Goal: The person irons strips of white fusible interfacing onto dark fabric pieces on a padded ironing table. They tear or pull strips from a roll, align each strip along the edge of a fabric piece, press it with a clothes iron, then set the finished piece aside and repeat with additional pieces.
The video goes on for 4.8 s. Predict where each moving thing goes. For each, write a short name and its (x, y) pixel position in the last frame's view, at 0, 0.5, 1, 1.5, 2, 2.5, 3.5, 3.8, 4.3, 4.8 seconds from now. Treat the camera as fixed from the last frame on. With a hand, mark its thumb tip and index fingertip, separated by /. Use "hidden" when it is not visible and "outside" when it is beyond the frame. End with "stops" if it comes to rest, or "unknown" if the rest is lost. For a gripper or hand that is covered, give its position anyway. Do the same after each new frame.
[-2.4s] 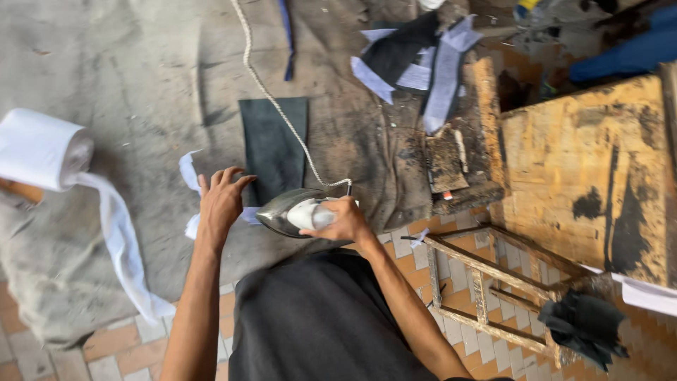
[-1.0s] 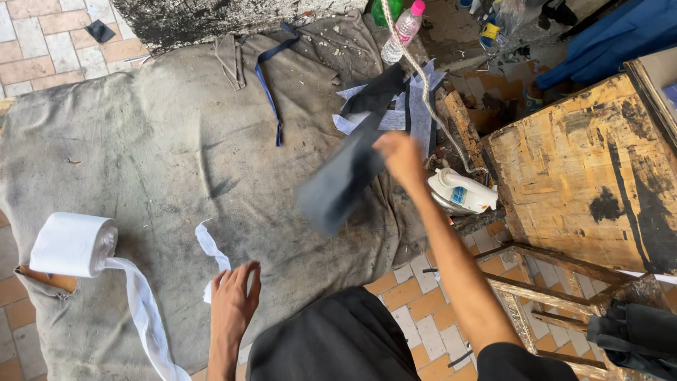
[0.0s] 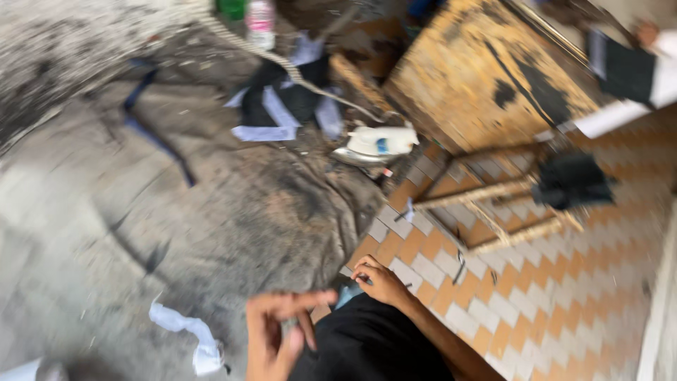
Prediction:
dark fabric piece: hidden hidden hidden hidden hidden (578, 192) (620, 198) (619, 196) (578, 158) (483, 184)
right hand: (357, 280)/(355, 277) (421, 341)/(426, 339) (485, 262)/(482, 264) (496, 247)/(494, 251) (554, 170)/(570, 182) (566, 183)/(557, 186) (627, 202)/(614, 205) (661, 202)/(646, 197) (576, 170)/(564, 176) (498, 163)/(490, 167)

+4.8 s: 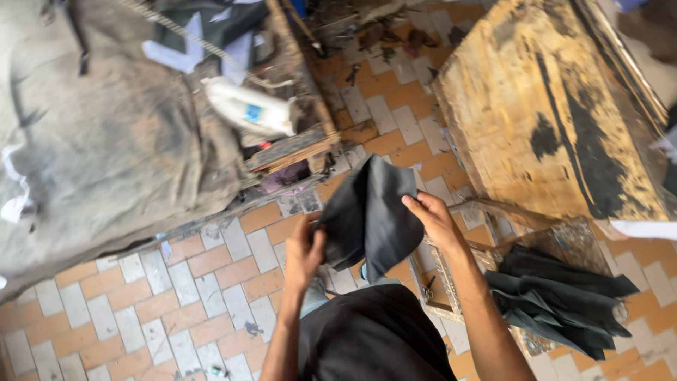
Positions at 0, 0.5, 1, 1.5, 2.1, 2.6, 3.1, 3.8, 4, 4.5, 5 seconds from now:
dark fabric piece: (368, 217) (245, 253) (162, 217) (33, 140) (110, 167) (83, 154) (84, 148) stops
small roll of white interfacing strip: (16, 207) (16, 207) (16, 207) (16, 207) (16, 207) (16, 207) (18, 213) (41, 224) (40, 221) (50, 228) (29, 239)
left hand: (322, 231)/(324, 218) (161, 293)/(152, 279) (77, 280)/(73, 274) outside (117, 186)/(100, 155) (73, 158)/(58, 128) (59, 223)/(32, 211) (61, 231)/(74, 224) (61, 229)/(67, 218) (66, 248)/(67, 220) (61, 258)/(53, 231)
right hand: (407, 202)/(401, 203) (294, 204)/(300, 206) (188, 158)/(195, 153) (86, 164)/(88, 148) (141, 227)/(145, 203) (118, 224)/(117, 208) (113, 206)/(120, 200) (114, 179)/(119, 178) (126, 185)/(130, 183) (139, 191)/(140, 183) (138, 193)/(137, 190)

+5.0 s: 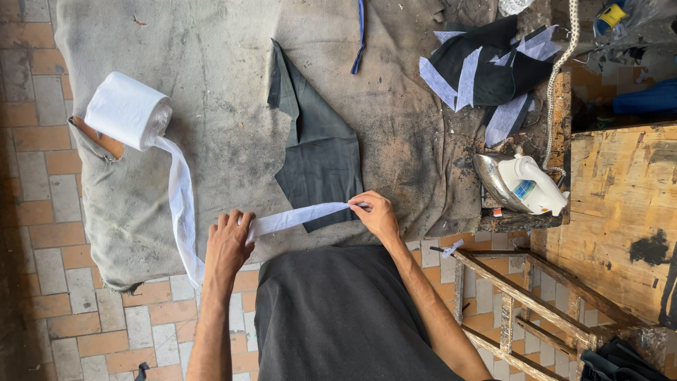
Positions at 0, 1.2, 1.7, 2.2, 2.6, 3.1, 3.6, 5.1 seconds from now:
small roll of white interfacing strip: (249, 229) (249, 238) (251, 237) (269, 227) (284, 209) (289, 215) (284, 216) (253, 236)
left hand: (253, 246)/(252, 216) (309, 229)/(304, 223) (307, 199)/(303, 197) (296, 207)/(288, 209) (299, 204)/(288, 202) (299, 212)/(289, 211) (295, 212)/(285, 212) (288, 220)/(303, 208)
right hand: (351, 205)/(350, 201) (357, 222)/(354, 208) (346, 189)/(347, 182) (358, 196)/(358, 184) (357, 197)/(365, 185) (358, 200)/(367, 188) (355, 199)/(365, 187) (496, 172)/(535, 153)

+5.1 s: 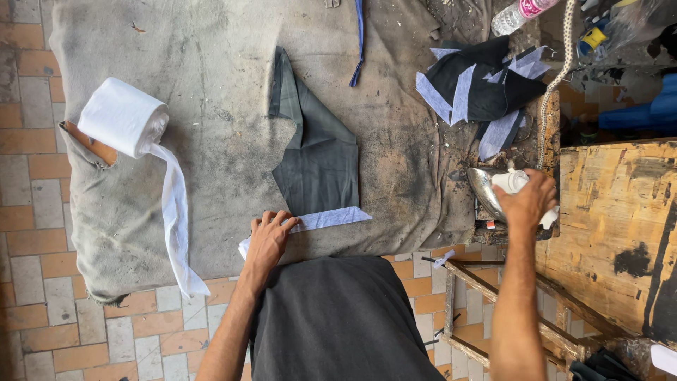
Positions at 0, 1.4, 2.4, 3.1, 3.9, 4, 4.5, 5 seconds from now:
white clothes iron: (512, 195) (360, 217) (363, 219) (370, 221) (324, 222) (321, 220) (331, 224) (333, 223)
small roll of white interfacing strip: (248, 247) (272, 225) (264, 224) (262, 233) (249, 240) (248, 238) (269, 222) (176, 199)
left hand: (283, 230)/(298, 218) (278, 243)/(281, 225) (278, 244)/(279, 231) (276, 224)/(276, 214) (273, 249)/(259, 232) (273, 247)/(259, 234) (285, 258)/(281, 249) (243, 209)/(212, 177)
right hand: (489, 186)/(526, 169) (351, 237)/(358, 226) (350, 246)/(365, 235) (363, 235)/(377, 221) (314, 236)/(323, 225) (311, 236)/(316, 224) (317, 248)/(332, 241) (311, 243)/(327, 238)

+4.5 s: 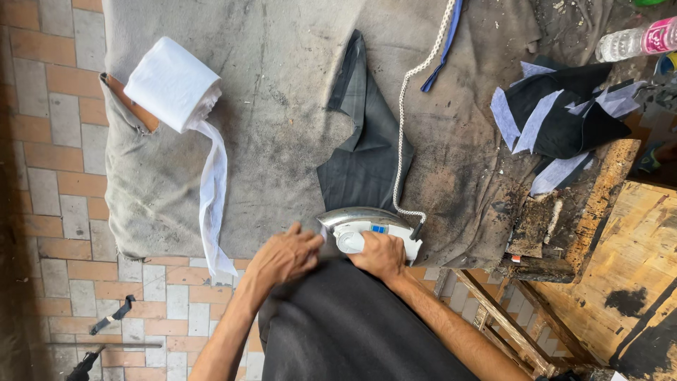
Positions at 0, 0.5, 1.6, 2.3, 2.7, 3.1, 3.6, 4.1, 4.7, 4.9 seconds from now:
white clothes iron: (368, 232) (369, 231) (455, 269) (430, 255) (428, 252) (426, 252) (428, 254) (430, 254) (540, 254) (549, 244)
dark fabric piece: (363, 143) (363, 143) (371, 143) (377, 95) (575, 43) (337, 206) (317, 194) outside (360, 127) (366, 153)
small roll of white interfacing strip: (315, 233) (221, 202) (241, 206) stops
left hand: (315, 253)/(312, 243) (282, 196)/(256, 161) (348, 219)/(353, 208) (419, 18)/outside (671, 26)/outside (281, 244)/(292, 239) (371, 188)/(375, 175) outside (349, 181)/(369, 175) (344, 209)/(366, 202)
right hand: (345, 246)/(361, 241) (341, 241)/(358, 238) (448, 259)/(460, 268) (422, 244)/(437, 249) (419, 241)/(433, 243) (419, 243)/(432, 247) (419, 245)/(432, 247) (422, 246)/(437, 256) (537, 229)/(545, 244) (538, 219)/(584, 226)

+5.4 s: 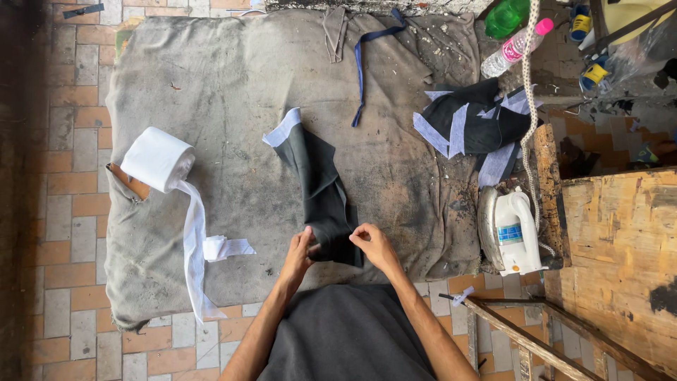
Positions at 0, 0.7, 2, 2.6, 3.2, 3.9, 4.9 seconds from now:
dark fabric piece: (320, 190) (301, 177) (313, 182) (312, 177) (311, 181) stops
small roll of white interfacing strip: (217, 249) (217, 249) (217, 249) (217, 249) (217, 249) (217, 249) (303, 266)
left hand: (307, 229)/(313, 230) (302, 187)/(290, 182) (308, 241)/(291, 223) (340, 231)/(333, 199) (338, 222)/(341, 196) (314, 244)/(300, 205) (302, 280)/(309, 249)
right hand: (350, 236)/(354, 234) (347, 183)/(347, 185) (339, 234)/(351, 226) (349, 205)/(359, 195) (349, 192)/(354, 188) (345, 245)/(334, 187) (321, 260)/(323, 263)

